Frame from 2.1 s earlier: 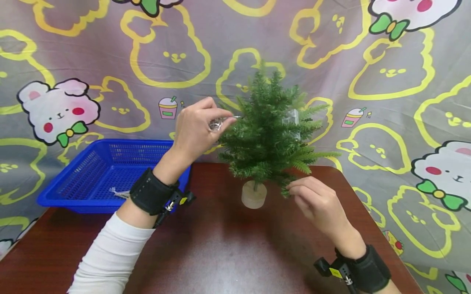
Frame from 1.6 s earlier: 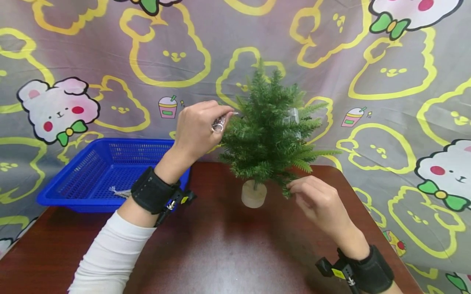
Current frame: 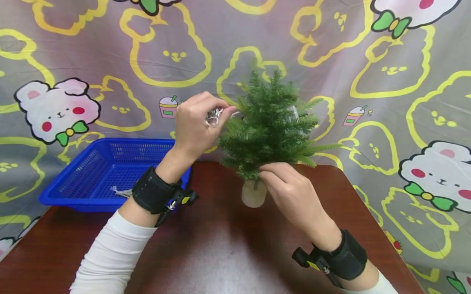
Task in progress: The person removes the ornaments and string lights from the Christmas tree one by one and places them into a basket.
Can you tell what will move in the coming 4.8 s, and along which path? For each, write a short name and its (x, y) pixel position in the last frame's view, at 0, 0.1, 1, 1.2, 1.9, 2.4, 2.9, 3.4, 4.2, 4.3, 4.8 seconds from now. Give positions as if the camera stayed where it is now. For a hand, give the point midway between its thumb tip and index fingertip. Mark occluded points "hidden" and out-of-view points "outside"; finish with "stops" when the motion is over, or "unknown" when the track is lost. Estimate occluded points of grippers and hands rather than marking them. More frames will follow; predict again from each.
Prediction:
star string lights with clear battery box: (214, 118) (214, 117) (204, 105) (203, 104) (197, 105) (191, 107) (190, 108) (189, 110) (188, 112) (188, 112) (189, 116)
left hand: (233, 108) (232, 107) (218, 89) (212, 88) (200, 97) (195, 106) (189, 104) (196, 102) (196, 105) (195, 106) (201, 110)
right hand: (260, 179) (261, 179) (275, 177) (277, 176) (281, 176) (287, 174) (290, 175) (295, 172) (282, 181) (270, 185) (239, 179)

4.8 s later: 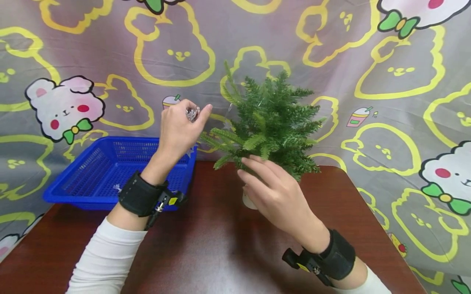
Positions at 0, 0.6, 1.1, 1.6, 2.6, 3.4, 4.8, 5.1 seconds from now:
star string lights with clear battery box: (192, 115) (190, 114) (187, 114) (188, 117) (198, 127) (203, 126) (199, 123) (204, 128)
left hand: (204, 109) (196, 108) (190, 110) (195, 110) (215, 125) (207, 120) (207, 117) (211, 114)
right hand: (241, 179) (249, 183) (262, 184) (272, 181) (292, 175) (299, 171) (238, 189) (238, 189)

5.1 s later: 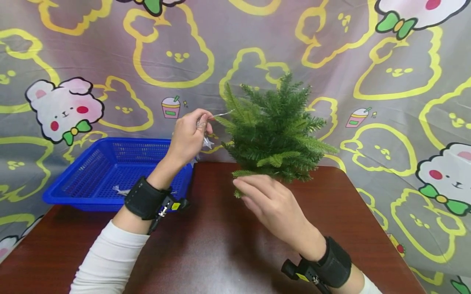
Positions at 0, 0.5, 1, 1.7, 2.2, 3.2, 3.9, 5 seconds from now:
star string lights with clear battery box: (203, 129) (203, 123) (202, 121) (201, 120) (197, 112) (204, 103) (205, 101) (213, 99)
left hand: (211, 115) (208, 114) (213, 116) (216, 120) (209, 107) (218, 95) (222, 100) (231, 99)
right hand: (238, 190) (248, 192) (265, 195) (289, 191) (299, 186) (303, 183) (305, 186) (300, 188)

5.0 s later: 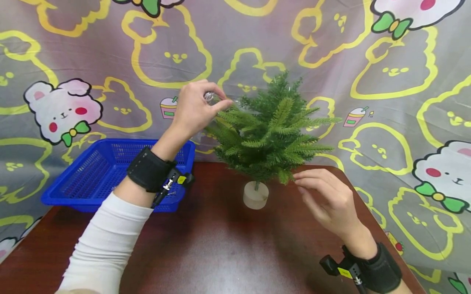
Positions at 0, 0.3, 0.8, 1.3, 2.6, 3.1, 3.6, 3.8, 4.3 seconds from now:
star string lights with clear battery box: (210, 99) (217, 99) (210, 100) (187, 106) (153, 162) (150, 180) (151, 183) (150, 184) (149, 187)
left hand: (228, 99) (225, 94) (208, 82) (181, 82) (155, 144) (154, 164) (157, 172) (156, 174) (151, 177)

